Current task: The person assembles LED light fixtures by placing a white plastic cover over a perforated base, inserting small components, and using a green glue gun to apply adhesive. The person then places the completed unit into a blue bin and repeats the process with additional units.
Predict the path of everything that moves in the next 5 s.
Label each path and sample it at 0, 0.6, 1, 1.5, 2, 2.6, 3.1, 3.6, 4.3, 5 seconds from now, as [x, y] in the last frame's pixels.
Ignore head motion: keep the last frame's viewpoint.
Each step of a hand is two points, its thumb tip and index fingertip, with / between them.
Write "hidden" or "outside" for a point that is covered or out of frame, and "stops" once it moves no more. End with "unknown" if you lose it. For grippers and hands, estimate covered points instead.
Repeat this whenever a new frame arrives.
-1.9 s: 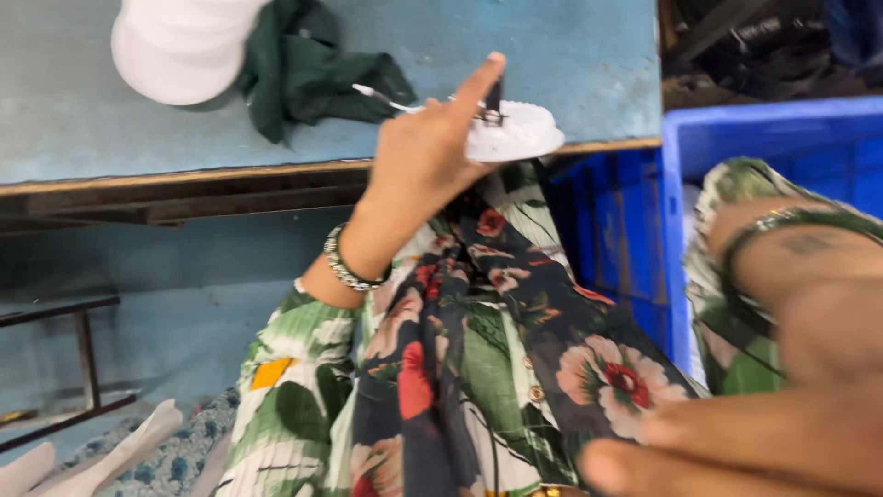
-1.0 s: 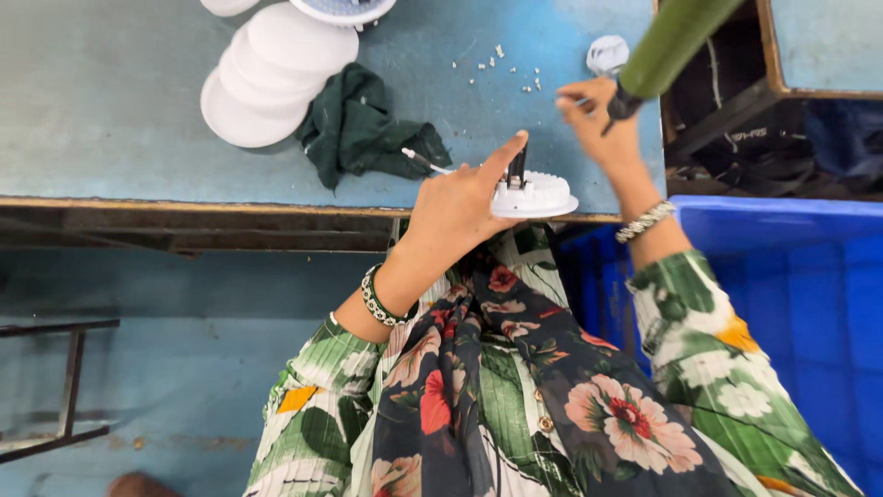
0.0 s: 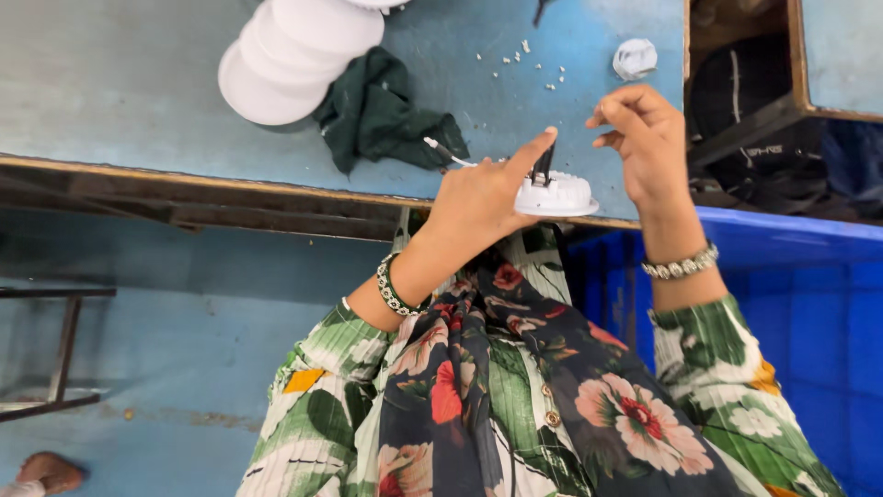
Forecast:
white round light fixture with black clips: [546, 196] [535, 198] [535, 200] [534, 196] [529, 182] [536, 181] stops
green hanging electric screwdriver: [541, 8] [541, 8] [541, 8] [541, 8] [541, 8] [541, 8] [698, 16] [762, 96] [746, 88] [744, 106]
left hand: [542, 216]/[547, 131] [545, 213]/[544, 133] [543, 216]/[547, 133] [541, 211]/[540, 126] [537, 202]/[532, 111] [537, 204]/[534, 109] stops
right hand: [609, 108]/[608, 109] [546, 212]/[544, 201] [546, 216]/[541, 201] [540, 206]/[537, 191] [543, 182]/[547, 172] [549, 43]/outside outside [656, 108]/[687, 88] [635, 102]/[659, 86] [620, 120]/[651, 96]

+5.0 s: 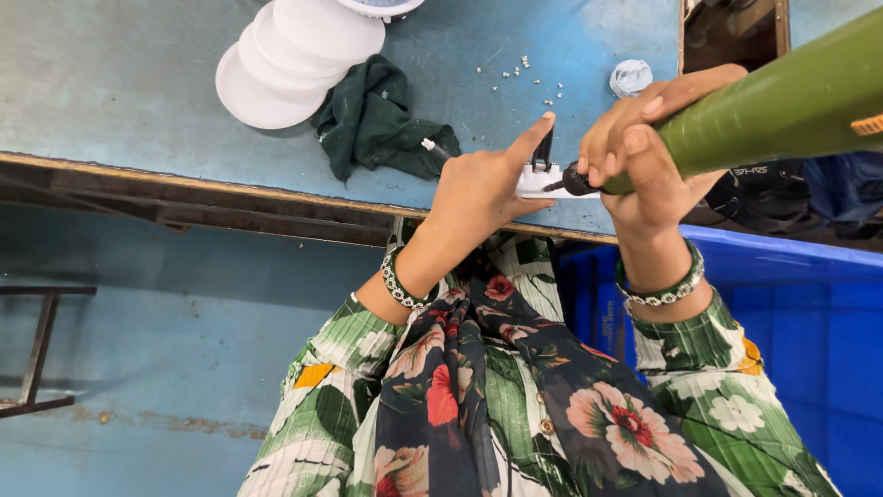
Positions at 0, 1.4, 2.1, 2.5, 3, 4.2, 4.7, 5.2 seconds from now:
white round light fixture with black clips: [545, 182] [542, 244] [714, 347] [697, 395] hidden hidden hidden hidden
green hanging electric screwdriver: [752, 113] [843, 136] stops
dark green cloth: [377, 121] [377, 121] [377, 121] [377, 121] [377, 121] [374, 130] [435, 181] [400, 189]
left hand: [550, 206]/[548, 112] [520, 269]/[532, 236] [540, 287]/[547, 254] [448, 263]/[447, 244] [426, 247]/[425, 226] [399, 154]/[395, 128] [438, 190]/[430, 161] [406, 184]/[415, 172]
right hand: [632, 123]/[663, 100] [682, 201]/[717, 176] [771, 377]/[756, 365] [705, 409]/[715, 399] [634, 381]/[639, 373] [601, 199]/[519, 185] [511, 158]/[452, 149] [491, 260]/[421, 204]

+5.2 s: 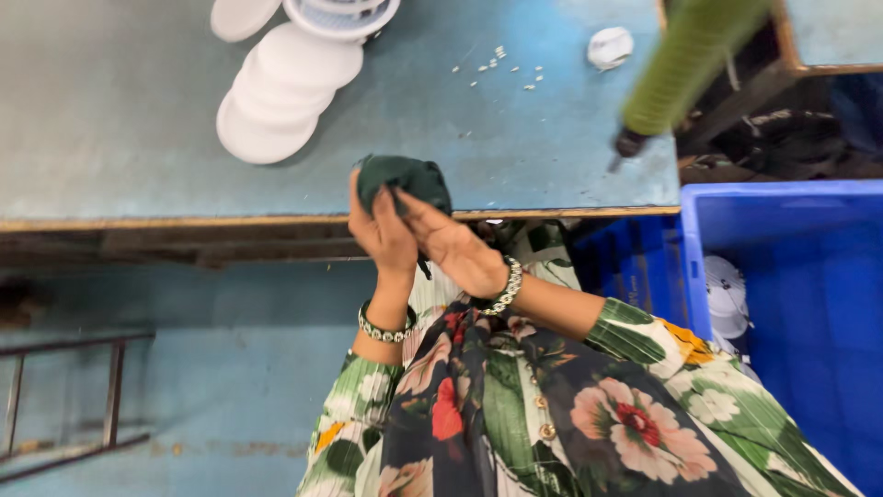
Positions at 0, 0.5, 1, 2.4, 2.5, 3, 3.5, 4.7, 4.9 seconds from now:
dark green cloth: [403, 186] [401, 208] [448, 209] [527, 145] [548, 117] [524, 194] [448, 230] [388, 224] [371, 171]
left hand: [382, 185]/[390, 172] [366, 170]/[395, 161] [472, 229]/[475, 220] [523, 290]/[528, 214] [467, 262]/[529, 216] [501, 281]/[522, 212] [486, 312]/[485, 232] [392, 242]/[384, 229] [365, 179]/[360, 162]
right hand: [466, 243]/[404, 200] [537, 201]/[440, 197] [559, 213]/[461, 168] [546, 150]/[517, 145] [579, 122]/[548, 123] [541, 203]/[535, 192] [495, 240]/[469, 231] [457, 356]/[410, 264] [458, 309]/[419, 264]

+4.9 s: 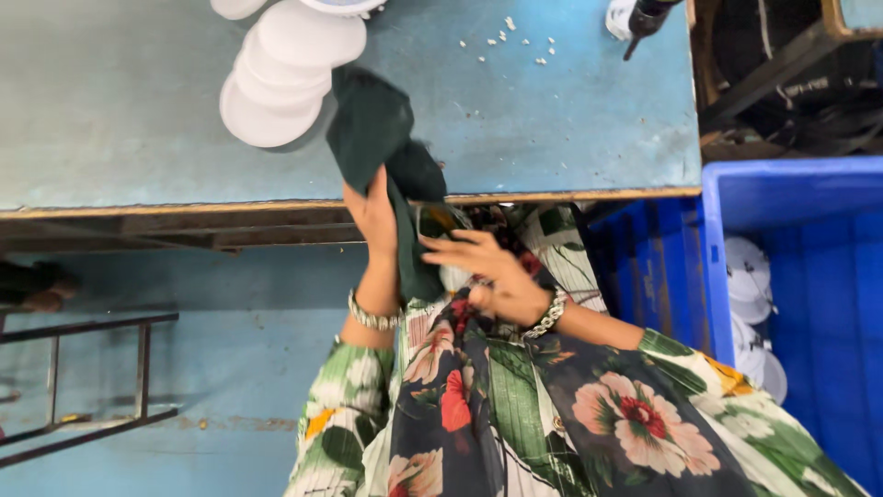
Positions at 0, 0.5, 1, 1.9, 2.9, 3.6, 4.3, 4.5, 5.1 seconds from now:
dark green cloth: [384, 155] [360, 78] stops
round white LED base: hidden outside outside [477, 111] [493, 100] [505, 101] [499, 93] [496, 84] [492, 89]
white plastic cover disc: [237, 6] [237, 6] [237, 6] [237, 6] outside outside [484, 77] [489, 94] [488, 104]
left hand: [378, 162]/[372, 145] outside outside [479, 172]/[492, 155] outside/[178, 4] outside [430, 103]/[431, 87] [437, 104]/[437, 89] [438, 111]/[439, 95]
right hand: [473, 295]/[434, 249] [521, 123]/[548, 72] [525, 118]/[551, 70] [581, 96]/[588, 78] [550, 115]/[562, 93] [562, 114]/[577, 92] [518, 129]/[561, 59] [531, 127]/[562, 54] [521, 141]/[565, 53]

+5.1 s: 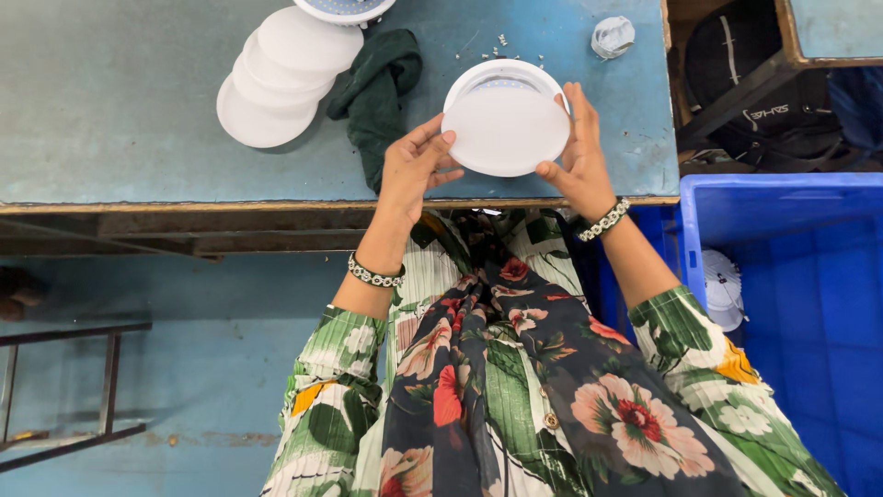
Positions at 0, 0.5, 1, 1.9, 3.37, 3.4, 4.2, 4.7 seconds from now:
round white LED base: [505, 115] [501, 116] [501, 115] [497, 120] [500, 111] [500, 111] [507, 103] [475, 131]
white plastic cover disc: [505, 130] [500, 118] [500, 114] [497, 120] [500, 111] [500, 111] [507, 103] [475, 131]
left hand: [450, 134]/[449, 117] [465, 141]/[446, 111] [464, 144]/[442, 110] [466, 145]/[444, 108] [501, 103]/[484, 56] [505, 100]/[487, 52] [455, 86]/[438, 67] [427, 127]/[424, 112]
right hand: [534, 167]/[576, 83] [532, 160]/[556, 82] [530, 165]/[550, 94] [528, 155]/[545, 100] [503, 118]/[521, 65] [502, 114]/[521, 61] [552, 91]/[569, 64] [523, 111]/[509, 103]

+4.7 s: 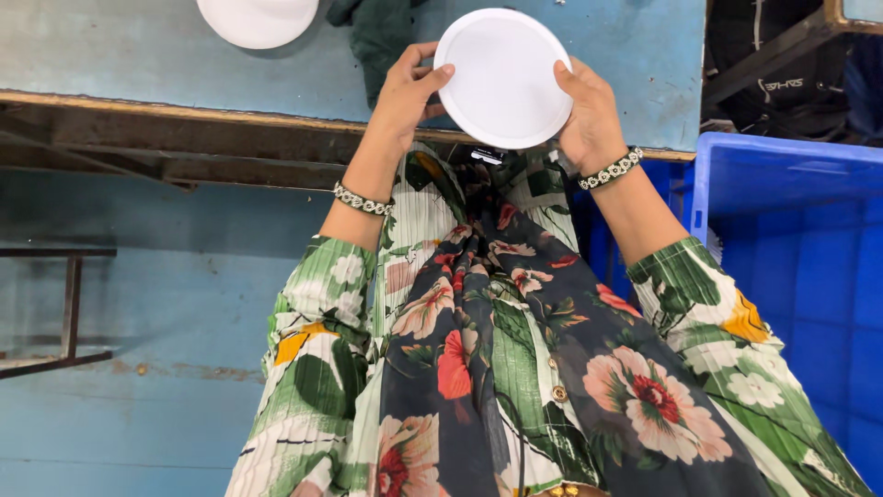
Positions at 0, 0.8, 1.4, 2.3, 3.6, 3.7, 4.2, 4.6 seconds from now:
round white LED base: [504, 79] [547, 57] [547, 60] [550, 73] [555, 78] [551, 91] [549, 131] [536, 135]
white plastic cover disc: [504, 79] [546, 66] [544, 87] [544, 96] hidden hidden hidden hidden
left hand: [449, 68]/[446, 49] [490, 72]/[478, 19] [487, 87]/[481, 40] [552, 88]/[562, 35] [552, 101]/[564, 33] [552, 119]/[562, 44] [540, 153]/[554, 87] [547, 178]/[574, 117]
right hand: [561, 61]/[545, 50] [581, 70]/[598, 23] [578, 92]/[602, 50] [560, 103]/[585, 56] [548, 98]/[580, 68] [550, 94]/[578, 80] [560, 95]/[592, 117] [570, 139]/[589, 145]

